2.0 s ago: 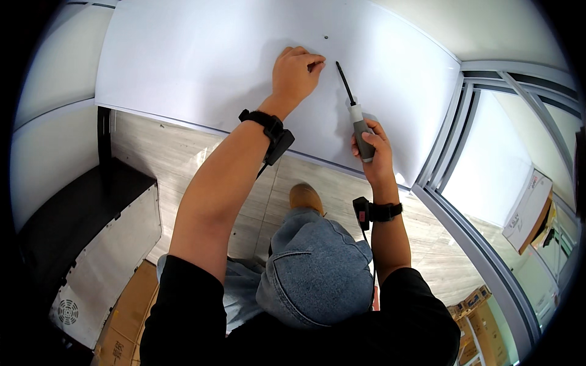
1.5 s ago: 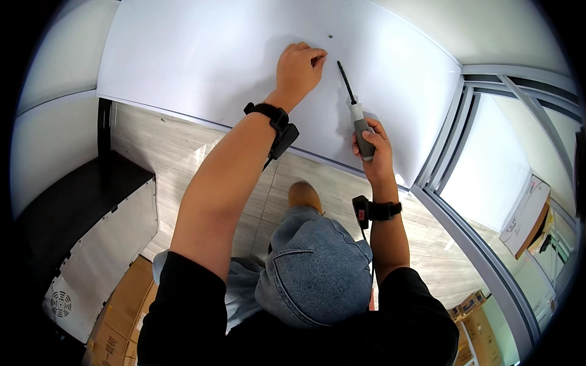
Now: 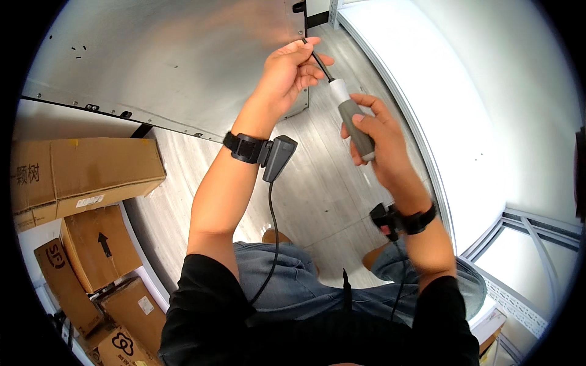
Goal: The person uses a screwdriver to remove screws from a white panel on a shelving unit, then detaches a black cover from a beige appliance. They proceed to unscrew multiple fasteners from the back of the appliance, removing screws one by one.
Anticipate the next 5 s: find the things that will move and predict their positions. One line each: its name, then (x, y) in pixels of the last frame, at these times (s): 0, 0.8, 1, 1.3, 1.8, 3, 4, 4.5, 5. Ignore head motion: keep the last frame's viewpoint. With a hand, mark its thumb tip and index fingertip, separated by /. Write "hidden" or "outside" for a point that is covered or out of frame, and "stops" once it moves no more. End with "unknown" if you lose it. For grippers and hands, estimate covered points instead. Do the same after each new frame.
gray and white screwdriver: (346, 105) (333, 105) (333, 105) (331, 102) (326, 107) (320, 109) stops
left hand: (306, 44)/(320, 42) (301, 40)/(314, 41) (301, 41)/(315, 41) (299, 39)/(313, 41) (316, 48)/(315, 49) (310, 46)/(312, 46) stops
right hand: (356, 116)/(349, 102) (347, 117)/(336, 102) (347, 116)/(335, 102) (343, 114)/(335, 100) (314, 130)/(325, 109) (321, 124)/(313, 116) (329, 124)/(316, 114) (321, 124)/(323, 107) (331, 122)/(321, 109)

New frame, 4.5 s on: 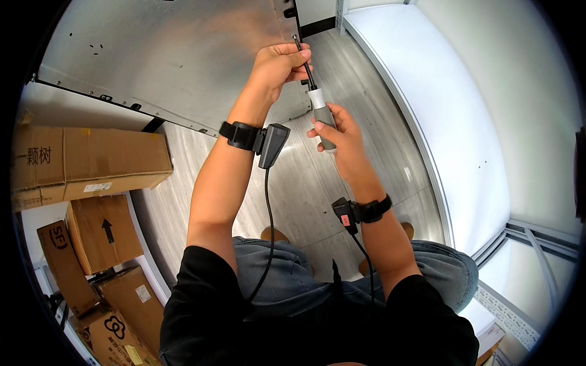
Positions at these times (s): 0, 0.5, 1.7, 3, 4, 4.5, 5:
gray and white screwdriver: (320, 108) (316, 109) (389, 169) (392, 172) (346, 138) (331, 141) (326, 140)
small metal screw: (295, 37) (302, 37) (408, 115) (430, 107) (469, 180) stops
left hand: (307, 52)/(309, 51) (296, 43)/(307, 47) (408, 113)/(408, 121) (416, 109)/(417, 109) (327, 87)/(335, 87) (306, 98)/(311, 96) (305, 97)/(312, 96)
right hand: (317, 123)/(321, 107) (327, 122)/(319, 110) (396, 177)/(389, 170) (398, 182)/(391, 175) (357, 141)/(348, 140) (338, 149)/(332, 142) (334, 146)/(327, 143)

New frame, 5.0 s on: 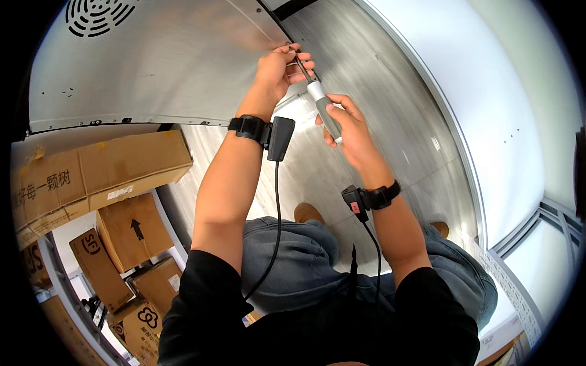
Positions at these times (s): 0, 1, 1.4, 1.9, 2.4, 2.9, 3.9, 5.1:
gray and white screwdriver: (320, 99) (330, 101) (323, 102) (322, 104) (321, 103) (320, 104) (320, 103) (383, 123)
small metal screw: (288, 44) (299, 48) (296, 49) (293, 50) (292, 49) (289, 50) (291, 51) (384, 66)
left hand: (291, 51)/(300, 47) (299, 51)/(307, 50) (297, 51)/(306, 51) (300, 52)/(302, 52) (303, 52)/(302, 53) (299, 53)/(300, 52) (297, 52)/(298, 55) (359, 60)/(365, 62)
right hand: (331, 105)/(323, 101) (346, 106)/(330, 102) (325, 114)/(328, 100) (320, 115)/(321, 107) (321, 119)/(328, 109) (328, 116)/(322, 111) (322, 124)/(325, 106) (384, 131)/(383, 126)

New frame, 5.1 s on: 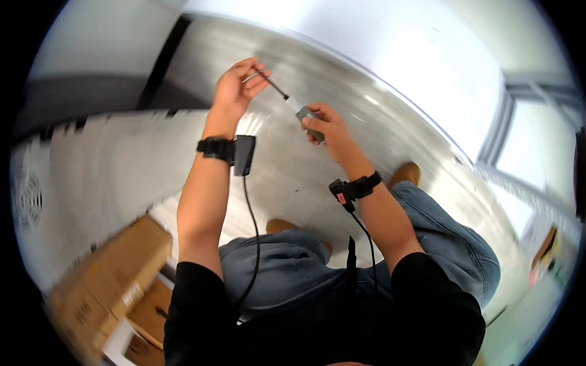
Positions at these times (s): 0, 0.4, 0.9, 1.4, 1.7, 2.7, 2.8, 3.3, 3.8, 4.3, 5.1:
gray and white screwdriver: (301, 112) (340, 108) (352, 102) (333, 101) (274, 116) (220, 170) (221, 172) (217, 174) stops
small metal screw: (253, 67) (297, 41) (327, 23) (322, 35) stops
small metal screw: hidden hidden hidden hidden hidden (182, 159) (182, 159) (180, 164) (177, 166) stops
left hand: (246, 63)/(254, 61) (298, 52)/(300, 52) (315, 36)/(312, 35) (296, 40)/(293, 38) (222, 83)/(232, 78) (183, 161)/(188, 155) (183, 163)/(188, 157) (180, 168)/(185, 160) (177, 166)/(181, 163) stops
right hand: (306, 120)/(304, 114) (344, 115)/(343, 112) (355, 109)/(354, 106) (337, 107)/(336, 106) (280, 122)/(279, 118) (225, 171)/(228, 172) (225, 172)/(227, 173) (221, 174)/(224, 176) (222, 187)/(220, 172) (221, 182)/(224, 179) (222, 185)/(224, 175)

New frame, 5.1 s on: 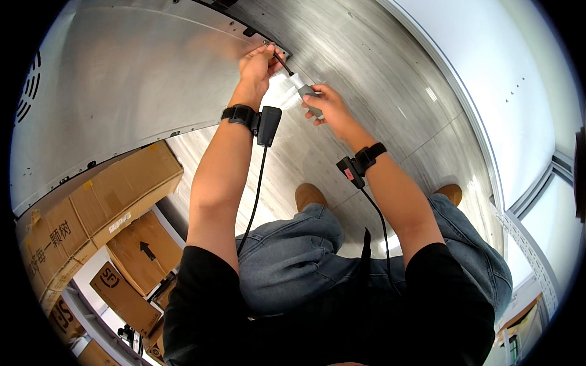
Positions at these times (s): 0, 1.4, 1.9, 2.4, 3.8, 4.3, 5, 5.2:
gray and white screwdriver: (302, 87) (301, 86) (300, 86) (300, 86) (346, 94) (420, 99) (478, 139) (477, 140)
small metal screw: (268, 44) (262, 41) (263, 42) (263, 41) (303, 42) (433, 59) (502, 111) (505, 110)
left hand: (272, 46)/(275, 45) (259, 44)/(270, 43) (259, 44)/(267, 42) (260, 44)/(267, 41) (298, 42)/(305, 45) (418, 55)/(418, 60) (487, 103)/(483, 100) (489, 101)/(488, 99)
right hand: (305, 98)/(309, 92) (302, 103)/(308, 91) (302, 104)/(307, 91) (303, 103)/(307, 92) (350, 108)/(348, 99) (417, 112)/(415, 105) (474, 147)/(472, 142) (473, 149)/(470, 144)

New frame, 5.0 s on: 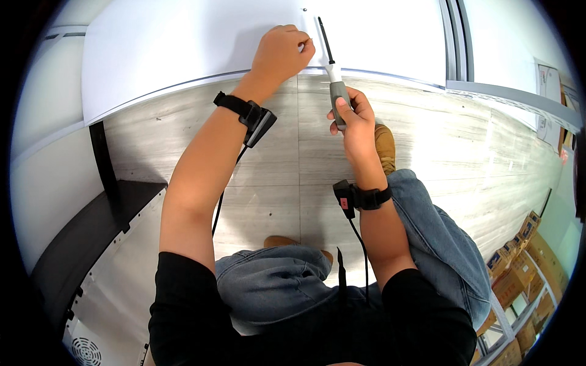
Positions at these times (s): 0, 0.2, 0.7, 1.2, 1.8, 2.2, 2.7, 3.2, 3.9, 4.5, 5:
gray and white screwdriver: (336, 82) (338, 84) (335, 85) (335, 86) (271, 114) (215, 199) (209, 200) (209, 198) (210, 192) stops
small metal screw: (309, 38) (313, 32) (310, 22) (308, 21) (286, 35) (268, 49) stops
left hand: (309, 41)/(304, 44) (309, 37)/(307, 35) (304, 27)/(303, 24) (305, 24)/(303, 21) (224, 71)/(236, 65) (179, 190)/(183, 181) (178, 191)/(180, 186) stops
right hand: (338, 97)/(335, 91) (341, 98)/(339, 93) (339, 99)/(335, 94) (338, 100)/(335, 96) (279, 127)/(277, 115) (222, 202)/(225, 195) (215, 200)/(218, 199) (217, 195)/(219, 199) (218, 187)/(220, 190) (213, 193)/(218, 190) (218, 200)/(219, 183)

